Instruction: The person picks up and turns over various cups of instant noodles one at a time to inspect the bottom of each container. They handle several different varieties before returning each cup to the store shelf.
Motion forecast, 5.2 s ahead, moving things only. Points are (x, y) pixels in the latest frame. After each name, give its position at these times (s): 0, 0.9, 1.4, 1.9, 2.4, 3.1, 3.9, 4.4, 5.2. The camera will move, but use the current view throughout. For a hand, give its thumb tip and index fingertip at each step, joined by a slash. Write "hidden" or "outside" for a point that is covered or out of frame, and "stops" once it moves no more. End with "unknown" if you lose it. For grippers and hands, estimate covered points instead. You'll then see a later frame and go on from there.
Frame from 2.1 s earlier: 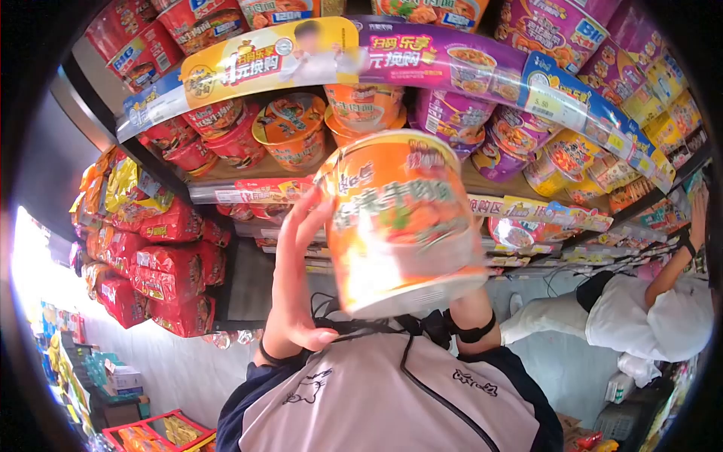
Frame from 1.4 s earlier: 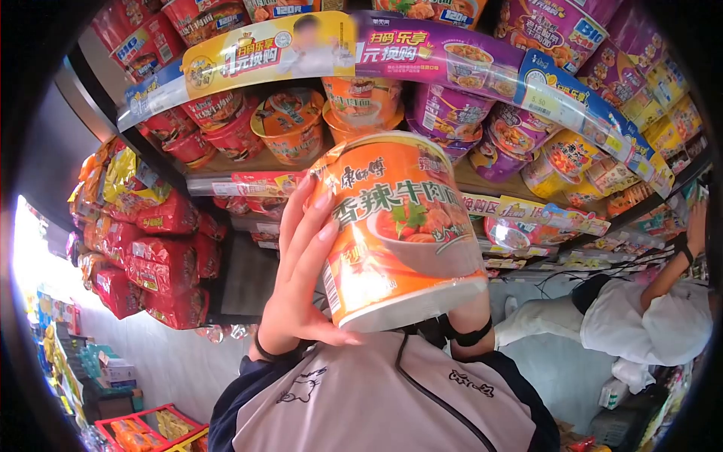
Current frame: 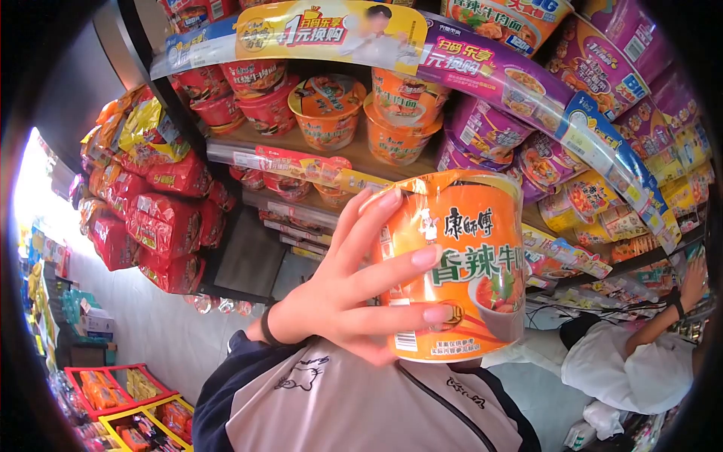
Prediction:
orange instant noodle cup: (450, 267) (414, 205) (351, 166) (293, 95) (315, 85) stops
orange instant noodle cup: (408, 97) (408, 97) (408, 97) (408, 97) (408, 97) (403, 104) (377, 234) (438, 227) (397, 116)
left hand: (411, 341)/(441, 313) (382, 300)/(373, 177) (352, 230)/(321, 163) (312, 129)/(272, 98) (336, 93)/(278, 66) (427, 120)/(365, 61) (316, 310)/(287, 145) (311, 339)/(332, 143) (408, 157)/(351, 89)
right hand: (519, 298)/(522, 249) (463, 222)/(435, 188) (362, 233)/(412, 163) (365, 192)/(361, 167) (368, 189)/(363, 168) (367, 192)/(362, 171) (416, 265)/(430, 206) (441, 227)/(445, 192) (412, 177)/(403, 176)

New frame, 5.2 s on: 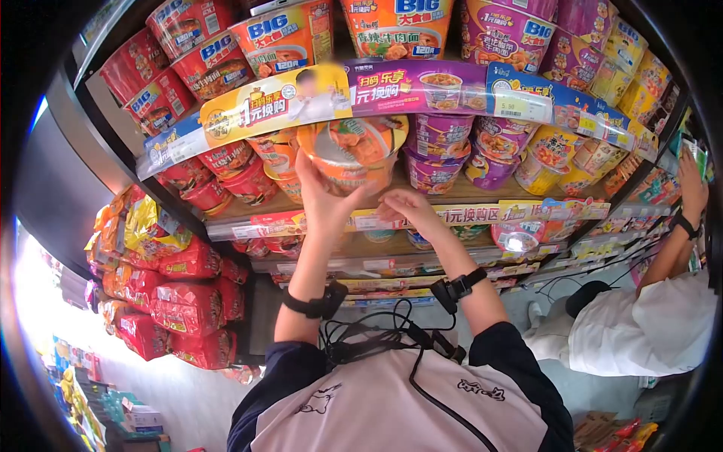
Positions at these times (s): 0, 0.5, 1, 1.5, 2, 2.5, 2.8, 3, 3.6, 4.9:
orange instant noodle cup: (351, 154) (358, 138) stops
purple instant noodle cup: (439, 133) (439, 133) (436, 134) (447, 163) (428, 231) (434, 231) (442, 240) (445, 213) (442, 141) (441, 134)
left hand: (373, 183)/(309, 144) (377, 143)/(313, 124) (378, 148)/(317, 129) (366, 187)/(354, 150) (412, 270)/(345, 166) (413, 259)/(360, 166) (418, 264)/(420, 270) (401, 215)/(385, 198) (401, 220)/(400, 193) (368, 149)/(312, 117)
right hand: (388, 199)/(382, 201) (384, 199)/(378, 204) (448, 130)/(473, 112) (466, 195)/(494, 148) (494, 226)/(479, 188) (496, 222)/(477, 192) (509, 231)/(484, 164) (467, 265)/(468, 181) (434, 146)/(471, 114) (429, 146)/(473, 126)

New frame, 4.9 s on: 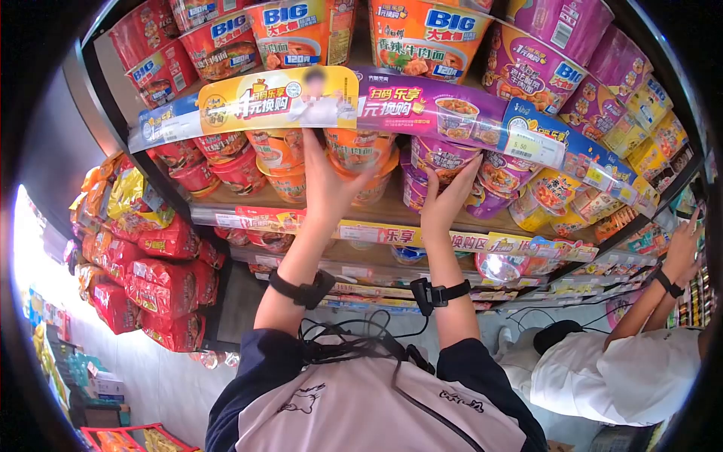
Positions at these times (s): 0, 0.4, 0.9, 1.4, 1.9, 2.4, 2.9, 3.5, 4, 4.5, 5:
orange instant noodle cup: (278, 149) (278, 149) (278, 149) (278, 149) (278, 149) (278, 149) (278, 149) (278, 148) (265, 186) (321, 223) (332, 221)
orange instant noodle cup: (359, 148) (349, 163) (369, 271) (401, 262) (413, 247) (342, 172) (363, 152) (356, 154) stops
left hand: (367, 161)/(314, 119) (372, 183)/(308, 141) (351, 324)/(301, 228) (352, 364)/(308, 239) (382, 331)/(339, 228) (355, 218)/(279, 159) (374, 166)/(326, 123) (289, 155)/(234, 135) (272, 237)/(243, 198) (304, 279)/(299, 223) (241, 315)/(261, 201)
right hand: (430, 168)/(479, 156) (431, 170)/(478, 158) (406, 319)/(416, 237) (440, 269)/(429, 274) (445, 267)/(460, 214) (375, 240)/(371, 210) (369, 237)/(367, 216) (370, 235)/(366, 216) (371, 238)/(365, 218) (359, 268)/(374, 211) (386, 249)/(387, 230)

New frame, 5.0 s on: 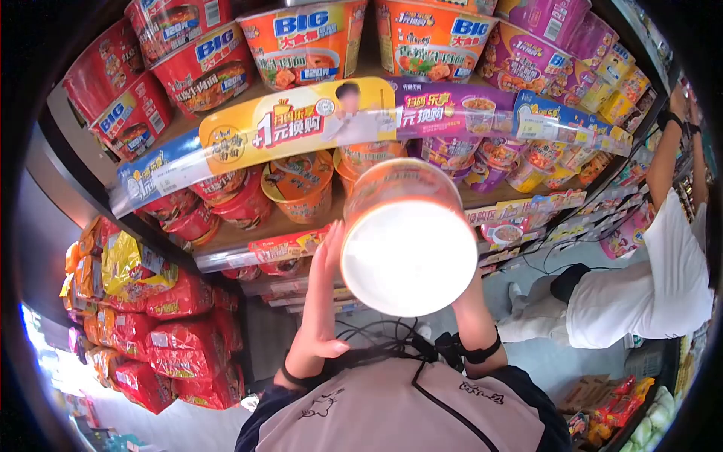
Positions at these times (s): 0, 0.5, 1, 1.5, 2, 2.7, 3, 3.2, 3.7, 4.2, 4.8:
orange instant noodle cup: (408, 235) (414, 240) (299, 224) (291, 180) (294, 176) stops
orange instant noodle cup: (371, 157) (371, 157) (371, 157) (371, 157) (371, 157) (376, 177) (384, 235) (402, 242) (455, 241) (441, 233) (385, 187)
left hand: (349, 356)/(312, 233) (346, 340)/(327, 233) (319, 284)/(285, 237) (310, 182)/(244, 162) (312, 184)/(262, 169) (402, 210)/(326, 169) (401, 292)/(337, 227) (404, 300)/(341, 233) (435, 368)/(380, 240) (419, 332)/(367, 222) (404, 236)/(354, 195)
right hand: (440, 245)/(431, 228) (443, 273)/(448, 230) (387, 252)/(384, 206) (375, 236)/(362, 225) (374, 237)/(361, 224) (374, 242)/(364, 225) (400, 251)/(396, 212) (461, 271)/(454, 206) (457, 247)/(451, 222) (482, 240)/(468, 206) (439, 219)/(441, 189)

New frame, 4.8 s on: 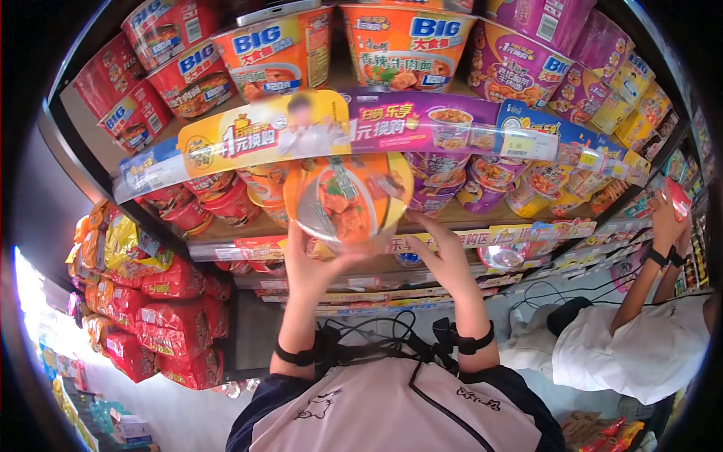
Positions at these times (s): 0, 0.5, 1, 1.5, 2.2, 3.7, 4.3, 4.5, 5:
orange instant noodle cup: (348, 201) (352, 174) stops
purple instant noodle cup: (438, 168) (438, 168) (438, 168) (454, 197) (477, 230) (501, 265) (480, 226) (461, 210) (449, 172)
left hand: (362, 253)/(317, 207) (369, 183)/(313, 152) (373, 179)/(312, 151) (372, 235)/(372, 213) (474, 305)/(423, 193) (475, 297)/(504, 315) (440, 299)/(423, 209) (440, 296)/(405, 206) (440, 183)/(407, 134)
right hand: (409, 240)/(417, 207) (423, 224)/(411, 226) (451, 178)/(479, 156) (467, 228)/(498, 176) (514, 269)/(532, 207) (498, 263)/(502, 230) (500, 264)/(505, 211) (475, 255)/(488, 202) (458, 180)/(469, 143)

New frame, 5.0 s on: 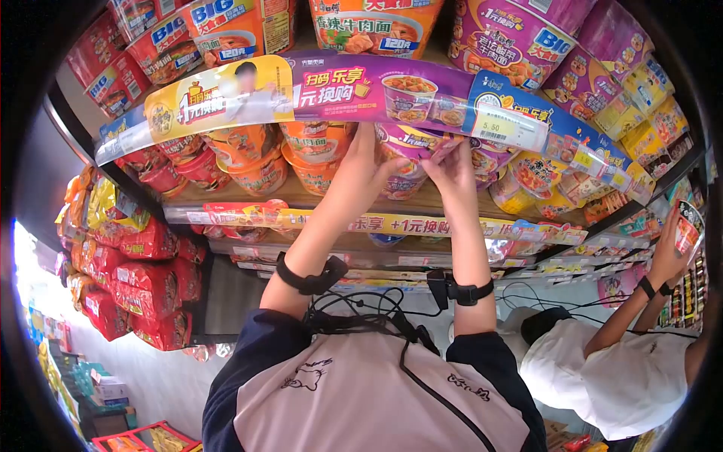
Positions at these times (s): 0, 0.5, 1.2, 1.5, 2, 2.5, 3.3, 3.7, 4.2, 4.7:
purple instant noodle cup: (490, 160) (490, 160) (490, 160) (489, 158) (481, 243) (464, 240) (471, 260) (489, 222) (498, 161) (484, 154)
left hand: (403, 161)/(372, 105) (403, 190)/(378, 141) (403, 191)/(377, 148) (406, 191)/(378, 149) (419, 228)/(435, 219) (448, 274)/(418, 167) (425, 278)/(445, 257) (421, 242)/(451, 210) (408, 227)/(410, 175) (422, 161)/(375, 105)
right hand: (423, 160)/(446, 122) (410, 148)/(447, 119) (454, 165)/(492, 147) (477, 149)/(519, 137) (527, 259)/(526, 194) (529, 262)/(513, 220) (536, 257)/(487, 227) (497, 275)/(510, 223) (491, 167)/(537, 150) (484, 154)/(515, 134)

